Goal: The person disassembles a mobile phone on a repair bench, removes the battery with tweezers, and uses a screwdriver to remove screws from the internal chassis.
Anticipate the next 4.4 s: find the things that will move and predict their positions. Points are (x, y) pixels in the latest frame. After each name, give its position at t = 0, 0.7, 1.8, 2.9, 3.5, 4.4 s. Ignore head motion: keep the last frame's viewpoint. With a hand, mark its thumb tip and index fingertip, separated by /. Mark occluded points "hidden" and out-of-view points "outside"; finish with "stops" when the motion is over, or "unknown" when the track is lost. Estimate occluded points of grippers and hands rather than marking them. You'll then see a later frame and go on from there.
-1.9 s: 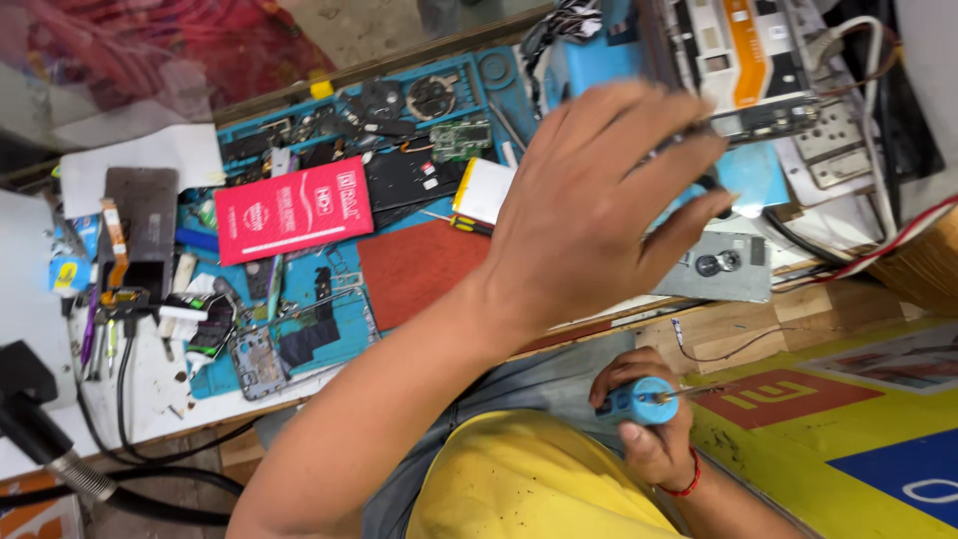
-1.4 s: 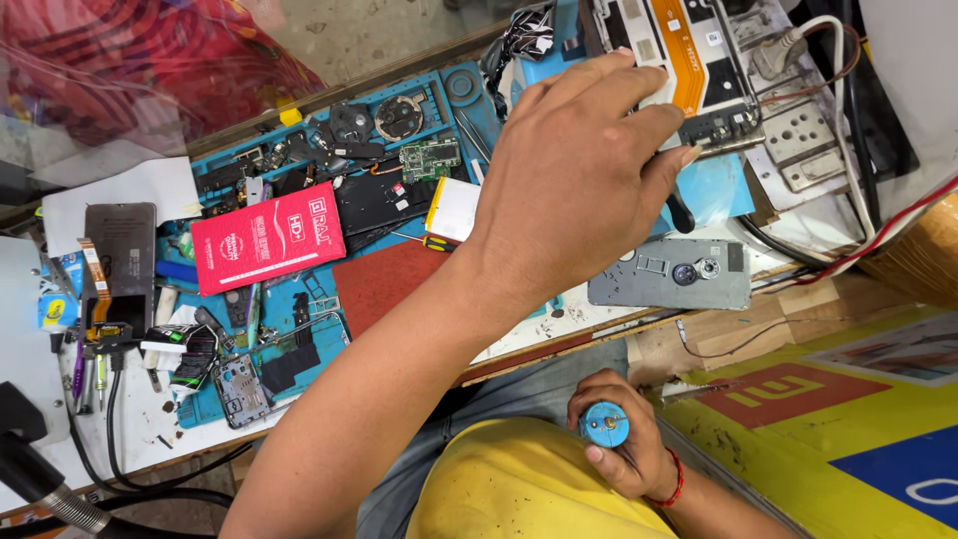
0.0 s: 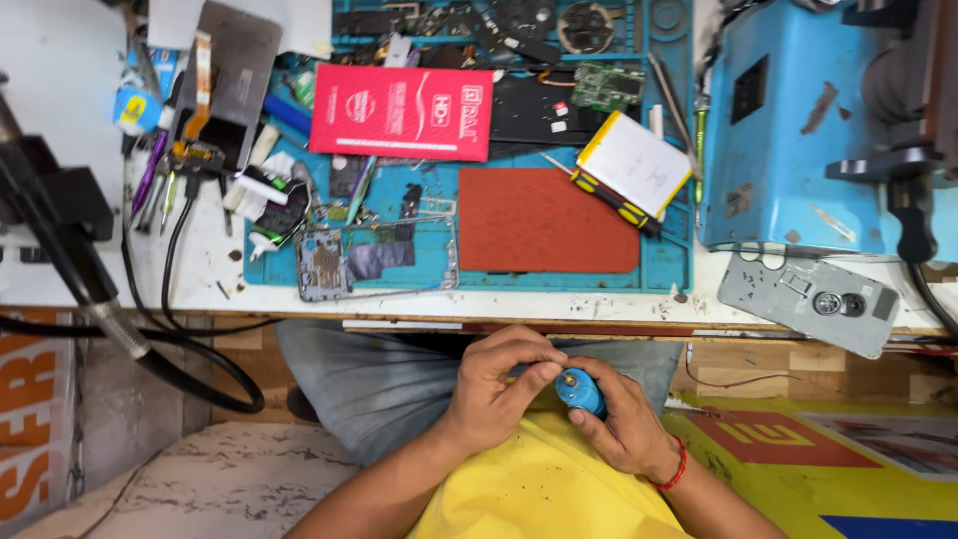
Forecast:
blue rotary glue remover tool: (579, 391) (568, 391) (581, 395) (604, 403) (589, 416) (590, 417)
black and yellow screwdriver: (611, 199) (611, 199) (611, 199) (647, 237) hidden hidden
left hand: (548, 366)/(556, 360) (526, 330)/(536, 324) (472, 312)/(481, 332) (607, 239)/(614, 230) (680, 279)/(683, 271) (885, 231)/(922, 200)
right hand: (570, 410)/(565, 361) (566, 407)/(557, 366) (570, 415)/(562, 367) (594, 422)/(593, 374) (582, 435)/(579, 385) (585, 437)/(578, 387)

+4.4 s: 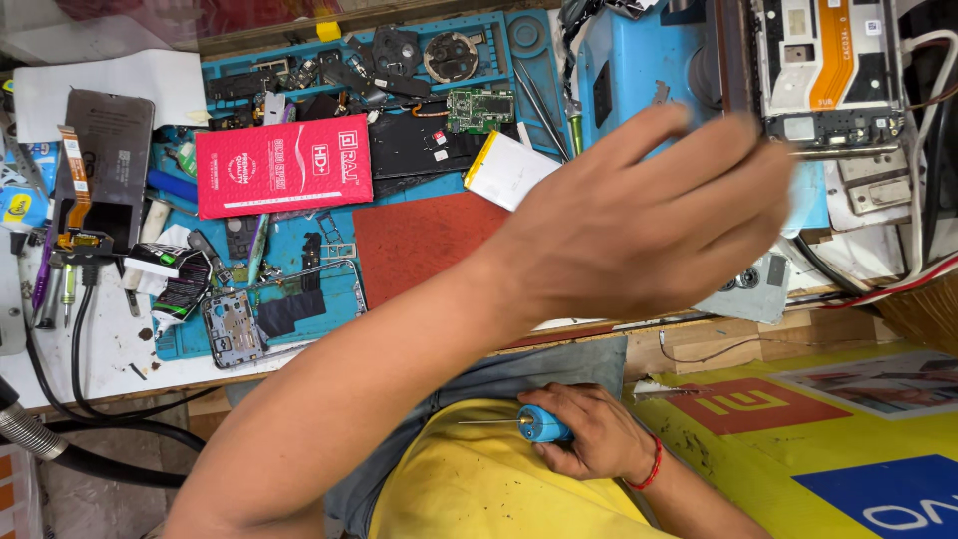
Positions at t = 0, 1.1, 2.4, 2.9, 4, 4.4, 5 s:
blue rotary glue remover tool: (542, 425) (590, 329) (617, 304) (636, 287) (665, 245) (657, 276) (621, 279)
black and silver phone chassis: (828, 72) (485, 269) (409, 316) (425, 320) (478, 277) (420, 265) (437, 274)
left hand: (708, 222)/(729, 190) (377, 316)/(386, 276) (366, 322)/(429, 327) (383, 336)/(417, 356) (435, 309)/(468, 295) (360, 266)/(449, 275) (377, 252)/(463, 255)
right hand: (541, 446)/(525, 397) (585, 335)/(575, 275) (622, 324)/(609, 270) (663, 301)/(614, 246) (684, 258)/(636, 208) (656, 284)/(633, 225) (612, 300)/(609, 240)

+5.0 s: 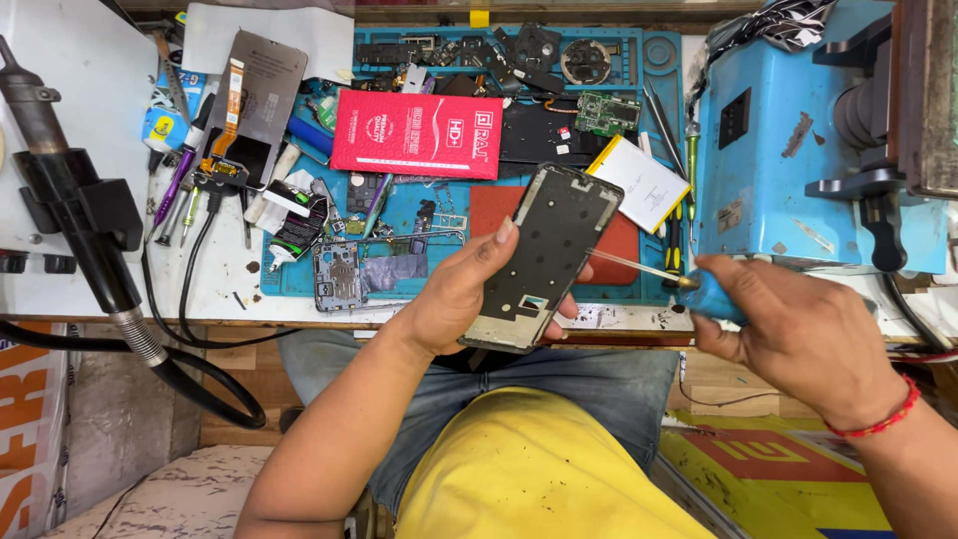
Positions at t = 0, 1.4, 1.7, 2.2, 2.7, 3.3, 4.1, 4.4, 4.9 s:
blue rotary glue remover tool: (713, 296) (637, 358) (653, 357) (623, 352) (586, 379) (570, 373) stops
black and silver phone chassis: (542, 259) (516, 228) (489, 210) (483, 211) (478, 223) (508, 244) (495, 249) (500, 250) (508, 259)
left hand: (505, 224)/(574, 245) (454, 195)/(554, 190) (421, 214)/(525, 175) (410, 231)/(505, 172) (397, 245)/(485, 167) (433, 263)/(516, 190) (420, 262)/(501, 179) (427, 264)/(508, 182) (447, 279)/(515, 188)
right hand: (698, 316)/(709, 258) (629, 381)/(624, 329) (635, 374)/(639, 323) (602, 373)/(609, 322) (572, 397)/(575, 345) (554, 393)/(554, 338) (560, 396)/(564, 346) stops

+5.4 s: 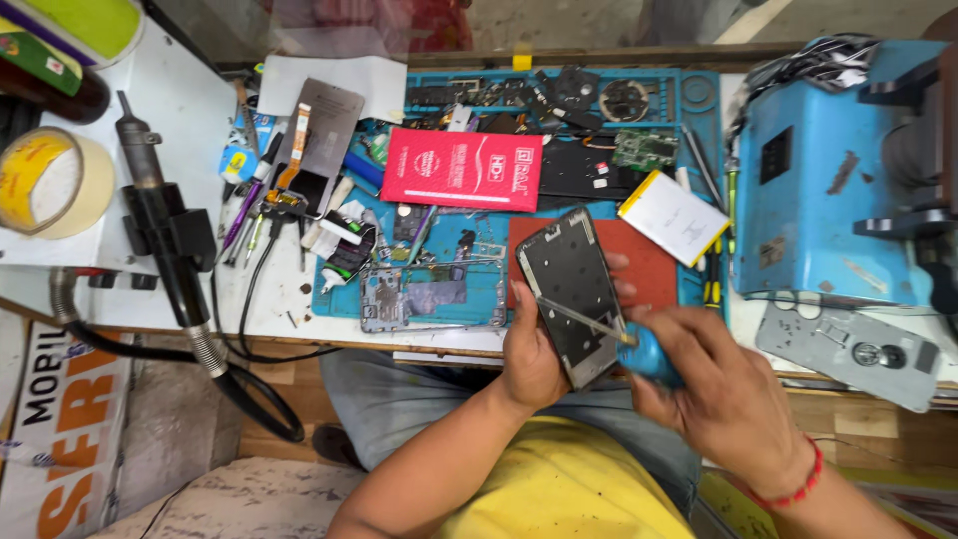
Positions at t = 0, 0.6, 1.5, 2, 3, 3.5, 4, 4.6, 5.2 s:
blue rotary glue remover tool: (645, 353) (632, 323) (663, 319) (668, 321) (665, 342) (660, 357) (610, 413) (604, 408) (622, 419)
black and silver phone chassis: (573, 296) (580, 312) (591, 322) (583, 327) (585, 326) (596, 318) (521, 280) (522, 286) (506, 271)
left hand: (508, 283)/(606, 256) (520, 288)/(615, 265) (533, 287)/(622, 282) (481, 277)/(610, 282) (531, 268)/(623, 289) (552, 267)/(626, 275) (440, 284)/(517, 214) (443, 298)/(515, 218) (416, 281)/(501, 214)
right hand: (631, 377)/(640, 318) (620, 347)/(626, 286) (651, 344)/(657, 284) (665, 348)/(668, 291) (663, 378)/(655, 314) (663, 384)/(650, 326) (597, 434)/(595, 380) (589, 432)/(590, 379) (608, 439)/(608, 383)

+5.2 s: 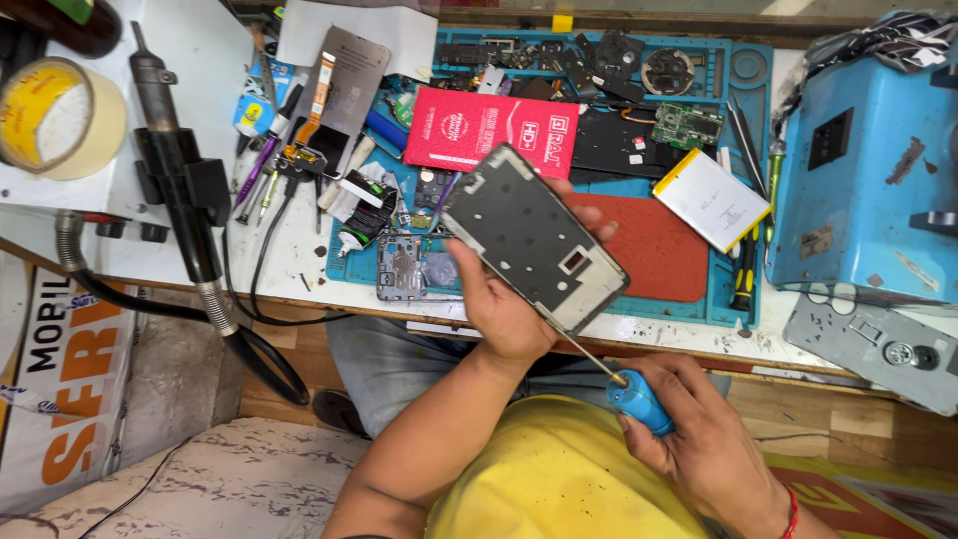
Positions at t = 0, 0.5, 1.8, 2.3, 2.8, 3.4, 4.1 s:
blue rotary glue remover tool: (639, 401) (676, 376) (730, 371) (727, 367) (715, 366) (703, 362) (680, 374)
black and silver phone chassis: (534, 241) (529, 239) (620, 253) (632, 260) (625, 243) (566, 222) (526, 229)
left hand: (440, 246)/(533, 180) (437, 255)/(548, 199) (602, 188)/(666, 237) (624, 198)/(679, 249) (590, 177)/(670, 219) (500, 173)/(607, 176) (445, 219)/(549, 181)
right hand: (623, 420)/(628, 365) (658, 392)/(671, 347) (735, 407)/(716, 335) (739, 401)/(711, 332) (719, 396)/(701, 333) (686, 390)/(687, 330) (665, 394)/(672, 342)

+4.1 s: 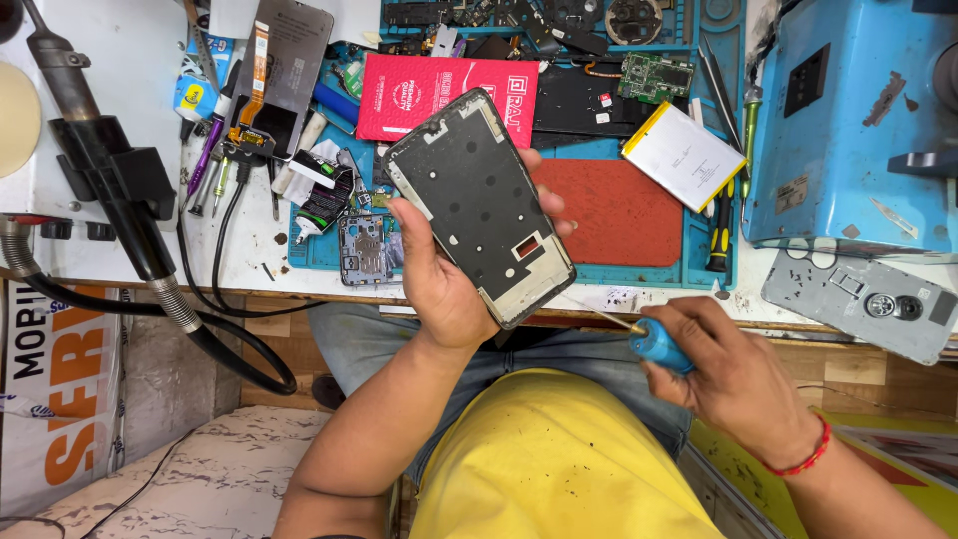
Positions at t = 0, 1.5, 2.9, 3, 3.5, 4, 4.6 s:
blue rotary glue remover tool: (659, 344) (649, 355) (662, 379) (700, 369) (739, 383) (726, 376) (561, 364)
black and silver phone chassis: (479, 207) (473, 225) (486, 248) (524, 248) (589, 202) (592, 225) (583, 230)
left hand: (387, 203)/(500, 152) (375, 243)/(477, 160) (428, 248)/(486, 185) (466, 234)/(512, 183) (497, 196)/(543, 146) (561, 264)/(566, 245) (531, 331)/(564, 323)
right hand: (645, 366)/(650, 312) (633, 372)/(639, 320) (652, 398)/(650, 349) (684, 387)/(688, 335) (727, 392)/(738, 345) (712, 385)/(724, 340) (557, 388)/(565, 335)

